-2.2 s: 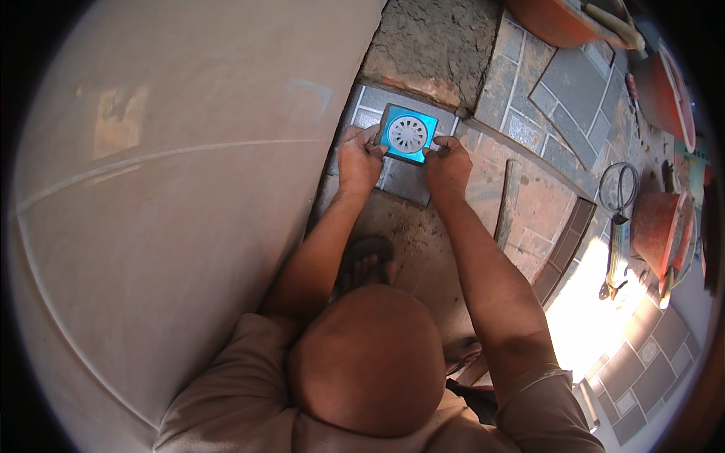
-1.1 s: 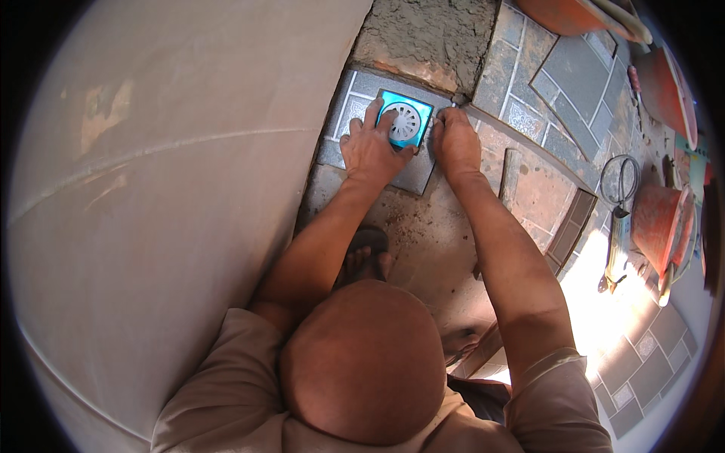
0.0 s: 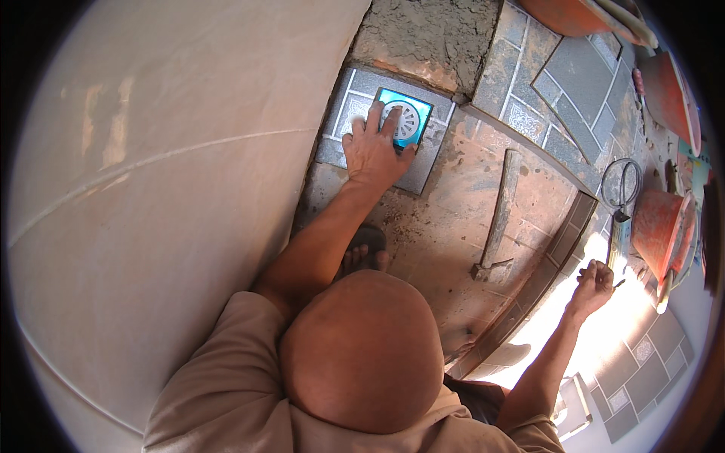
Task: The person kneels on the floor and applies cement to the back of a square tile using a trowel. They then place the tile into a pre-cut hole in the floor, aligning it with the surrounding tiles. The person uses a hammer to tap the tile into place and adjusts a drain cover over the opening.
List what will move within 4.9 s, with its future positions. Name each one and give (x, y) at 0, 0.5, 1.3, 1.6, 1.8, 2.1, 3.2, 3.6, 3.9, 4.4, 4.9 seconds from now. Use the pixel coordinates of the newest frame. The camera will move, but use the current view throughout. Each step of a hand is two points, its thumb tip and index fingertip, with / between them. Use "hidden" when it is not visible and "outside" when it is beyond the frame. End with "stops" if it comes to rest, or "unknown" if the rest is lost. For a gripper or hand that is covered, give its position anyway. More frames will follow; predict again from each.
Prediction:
square blue drain cover with round metal grate: (402, 119) (399, 119) (399, 120) (399, 119) (400, 119) (401, 119) (399, 120) (400, 120) (401, 120) (402, 122) (558, 249)
left hand: (407, 150)/(396, 112) (365, 144)/(376, 127) (369, 145)/(385, 128) (367, 144)/(385, 129) (368, 143)/(383, 130) (369, 140)/(374, 126) (384, 144)/(367, 126) (390, 139)/(371, 120) (384, 132)/(372, 123) (387, 123)/(377, 125) (412, 152)/(411, 130)
right hand: (594, 262)/(594, 263) (531, 232)/(530, 224) (420, 155)/(409, 131) (422, 152)/(408, 127) (423, 152)/(409, 128) (423, 147)/(417, 132) (422, 144)/(420, 134) (421, 143)/(419, 133) (419, 144)/(419, 133) (418, 133)/(433, 126) (570, 252)/(568, 244)

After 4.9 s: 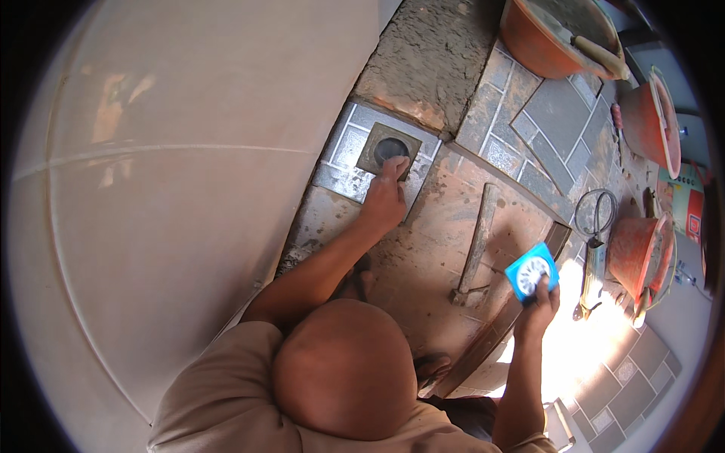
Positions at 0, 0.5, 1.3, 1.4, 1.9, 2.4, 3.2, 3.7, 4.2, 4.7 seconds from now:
square blue drain cover with round metal grate: (532, 274) (553, 352) hidden hidden hidden hidden hidden hidden hidden hidden
wooden-handled hammer: (477, 245) (477, 245) (477, 245) (477, 245) (477, 245) (477, 245) (482, 252) (473, 257) (377, 263) (367, 241)
left hand: (400, 183)/(401, 162) (393, 186)/(401, 153) (362, 180)/(373, 146) (368, 174)/(378, 139) (379, 172)/(377, 140) (341, 202)/(331, 173) (277, 371)/(282, 372) (268, 360)/(274, 355) (368, 219)/(346, 187) (365, 218)/(343, 187)
right hand: (544, 277)/(542, 270) (562, 366)/(557, 359) (566, 300)/(580, 294) (560, 283)/(574, 275) (558, 264)/(570, 255) (555, 260)/(565, 251) (450, 260)/(473, 242) (456, 260)/(474, 240) (406, 263)/(401, 235) (399, 254)/(392, 226)

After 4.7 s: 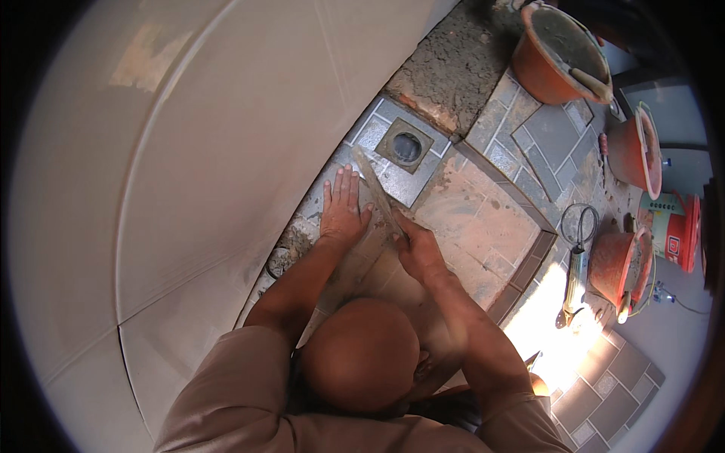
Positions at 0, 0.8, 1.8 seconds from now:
wooden-handled hammer: (384, 205) (592, 277) hidden
left hand: (370, 205)/(354, 172) (342, 191)/(339, 198) (327, 215)/(320, 215)
right hand: (402, 237)/(398, 210) (593, 325)/(590, 325) (492, 329)/(491, 331)

